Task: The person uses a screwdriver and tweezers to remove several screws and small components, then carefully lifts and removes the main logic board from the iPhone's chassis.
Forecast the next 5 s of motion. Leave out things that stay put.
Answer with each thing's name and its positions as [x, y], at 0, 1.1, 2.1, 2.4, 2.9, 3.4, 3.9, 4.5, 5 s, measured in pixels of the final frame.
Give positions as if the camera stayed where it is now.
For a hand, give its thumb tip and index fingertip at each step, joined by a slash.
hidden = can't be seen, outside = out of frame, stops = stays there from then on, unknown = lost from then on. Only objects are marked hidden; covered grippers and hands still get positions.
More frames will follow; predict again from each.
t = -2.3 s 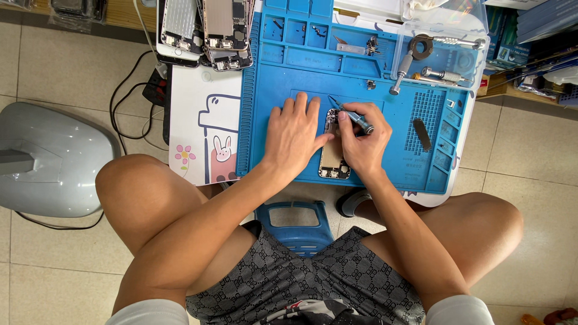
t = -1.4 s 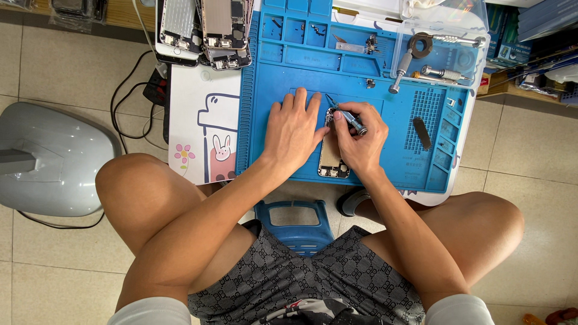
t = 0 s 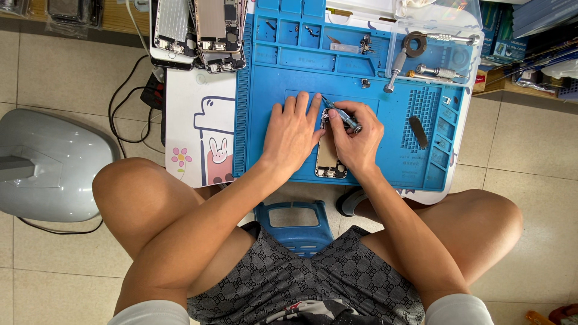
blue precision screwdriver: [345, 116] [350, 117] [353, 116] stops
left hand: [324, 133]/[319, 98] [329, 130]/[321, 96] [326, 138]/[315, 97] [331, 142]/[321, 100] [334, 142]/[322, 100] [334, 140]/[322, 99] [333, 139]/[321, 101] [329, 129]/[321, 101] [328, 131]/[320, 99]
right hand: [332, 110]/[336, 108] [339, 109]/[343, 106] [343, 108]/[346, 106] stops

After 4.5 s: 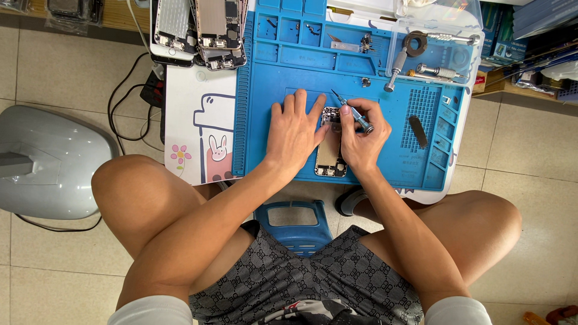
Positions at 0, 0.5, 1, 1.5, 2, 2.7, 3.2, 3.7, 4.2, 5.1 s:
blue precision screwdriver: [356, 115] [355, 114] [355, 115] [355, 114] [356, 114] [355, 121] [342, 118] [341, 115] [360, 100] [334, 97]
left hand: [329, 128]/[321, 100] [328, 130]/[320, 98] [335, 134]/[325, 99] [336, 132]/[323, 99] [336, 136]/[324, 98] [327, 139]/[322, 107] stops
right hand: [346, 106]/[349, 106] [345, 106]/[348, 106] [344, 106]/[348, 106] [345, 106]/[348, 106] [346, 105]/[349, 105] [344, 118]/[345, 115] [339, 123]/[337, 117] [341, 121]/[338, 115] [349, 107]/[341, 101] [335, 97]/[336, 91]

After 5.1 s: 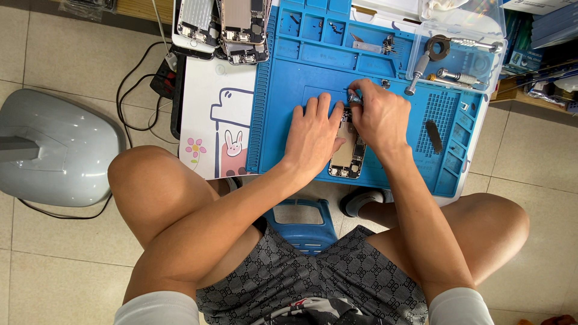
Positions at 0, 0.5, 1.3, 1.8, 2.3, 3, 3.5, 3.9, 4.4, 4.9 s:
blue precision screwdriver: [353, 97] [352, 100] [352, 99] [356, 99] [419, 111] [383, 116] [377, 115] [374, 114] [375, 107] [377, 105]
right hand: [354, 98]/[356, 92] [351, 103]/[353, 94] [352, 105]/[351, 93] [351, 103]/[351, 88] [441, 97]/[398, 101] [363, 107]/[371, 116] [357, 108]/[365, 115] [354, 108]/[364, 115] [352, 110]/[374, 87] [363, 96]/[367, 93]

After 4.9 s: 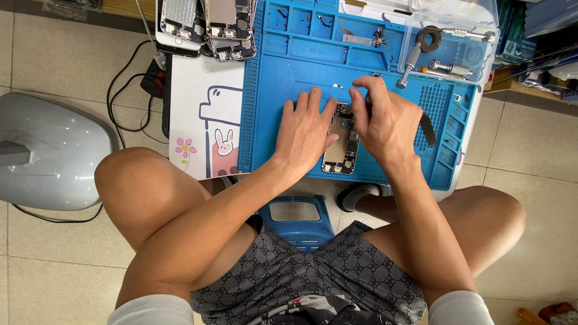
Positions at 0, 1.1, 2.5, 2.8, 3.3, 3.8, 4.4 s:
blue precision screwdriver: [368, 99] [362, 102] [357, 103] [355, 103] [358, 106] [361, 109] [358, 114]
right hand: [353, 91]/[357, 87] [359, 95]/[351, 88] [354, 100]/[351, 99] [352, 99]/[352, 100] [349, 104]/[341, 93] [353, 103]/[350, 95] [354, 109]/[352, 104]

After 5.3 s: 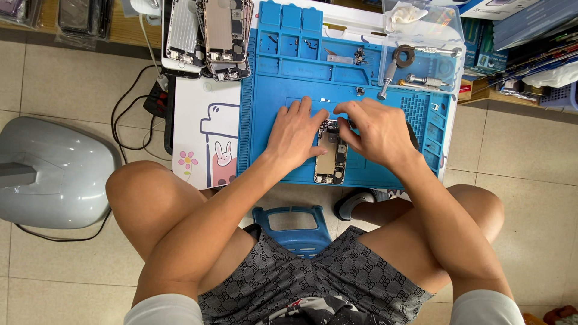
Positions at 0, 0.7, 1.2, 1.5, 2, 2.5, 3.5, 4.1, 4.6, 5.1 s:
blue precision screwdriver: [350, 122] [347, 122] [349, 124] [355, 120] [362, 109] [361, 110] [368, 108] [378, 103] [368, 109] [349, 115]
left hand: [323, 153]/[323, 118] [323, 154]/[323, 120] [323, 153]/[323, 119] [324, 153]/[323, 119] [331, 153]/[324, 119] [339, 149]/[327, 114] [344, 150]/[335, 114] [344, 155]/[335, 116] [324, 146]/[320, 121] [322, 146]/[320, 122]
right hand: [340, 118]/[340, 115] [340, 119]/[338, 113] [346, 129]/[344, 120] [349, 123]/[350, 114] [358, 112]/[359, 106] [356, 112]/[359, 106] [363, 108]/[368, 108] [373, 102]/[377, 103] [355, 111]/[363, 103] [341, 117]/[345, 115]

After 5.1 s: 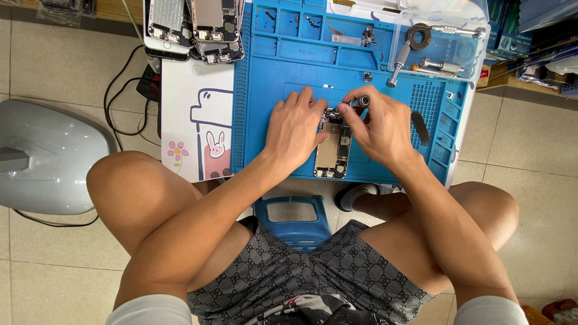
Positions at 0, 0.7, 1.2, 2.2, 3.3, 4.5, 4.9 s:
blue precision screwdriver: [354, 104] [348, 107] [337, 104] [344, 104] [345, 108] [349, 109] [354, 108]
right hand: [344, 106]/[350, 104] [337, 107]/[342, 99] [334, 100]/[328, 91] [339, 99]/[336, 92] [339, 105]/[338, 99] [342, 113]/[344, 98] [344, 110]/[350, 99]

